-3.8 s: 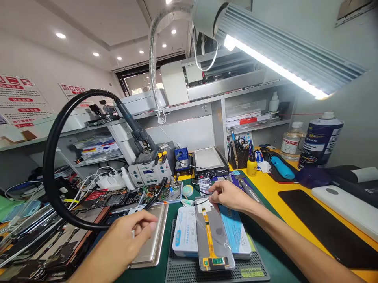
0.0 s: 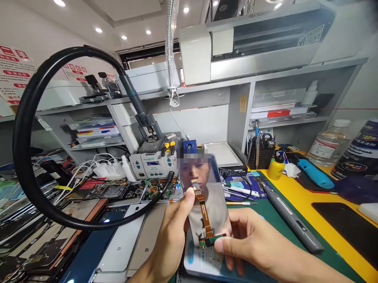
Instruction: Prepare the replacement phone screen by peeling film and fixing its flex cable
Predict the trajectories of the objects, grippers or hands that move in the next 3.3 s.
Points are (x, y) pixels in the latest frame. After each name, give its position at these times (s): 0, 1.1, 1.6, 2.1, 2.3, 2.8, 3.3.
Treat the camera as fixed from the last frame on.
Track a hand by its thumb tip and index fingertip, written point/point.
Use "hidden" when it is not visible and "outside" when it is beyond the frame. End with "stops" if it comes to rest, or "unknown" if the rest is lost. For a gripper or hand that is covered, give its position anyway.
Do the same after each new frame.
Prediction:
replacement phone screen with orange flex cable: (206, 206) (209, 198) (218, 198) (218, 197) (217, 195) (216, 196) (209, 203)
left hand: (196, 192)/(213, 206) (216, 218)/(209, 215) (225, 234)/(213, 218) unknown
right hand: (212, 255)/(224, 244) (211, 234)/(218, 238) (212, 230)/(220, 235) (211, 233)/(221, 241) (212, 231)/(217, 238) (213, 232)/(225, 243) (215, 247)/(229, 253)

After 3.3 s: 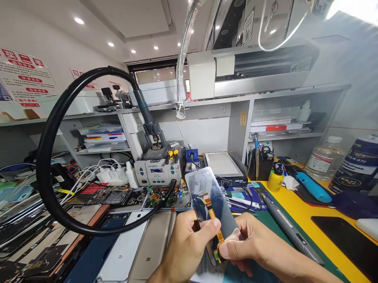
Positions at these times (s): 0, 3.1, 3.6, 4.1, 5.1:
replacement phone screen with orange flex cable: (211, 212) (247, 253) (254, 260) (254, 255) (224, 218)
right hand: (218, 255)/(232, 262) (239, 211)/(222, 205) (245, 209)/(231, 201) (240, 211)/(229, 203) (227, 251)/(233, 257)

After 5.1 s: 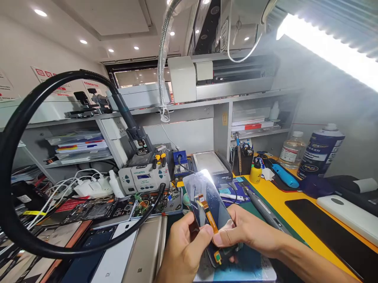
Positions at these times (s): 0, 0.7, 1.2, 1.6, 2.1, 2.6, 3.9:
replacement phone screen with orange flex cable: (211, 215) (210, 222) (210, 222) (208, 222) (196, 214) (210, 246) (209, 245)
metal tweezers: (228, 199) (228, 199) (228, 199) (228, 199) hidden hidden (213, 194)
left hand: (217, 222)/(220, 216) (209, 217)/(216, 217) (211, 221)/(203, 232) (210, 218)/(206, 226) (196, 211)/(193, 218) (203, 249)/(211, 226) (199, 254)/(218, 250)
right hand: (215, 246)/(221, 250) (208, 240)/(211, 250) (209, 228)/(209, 249) (212, 236)/(214, 252) (217, 216)/(222, 221) (213, 220)/(219, 234) (220, 198)/(225, 208)

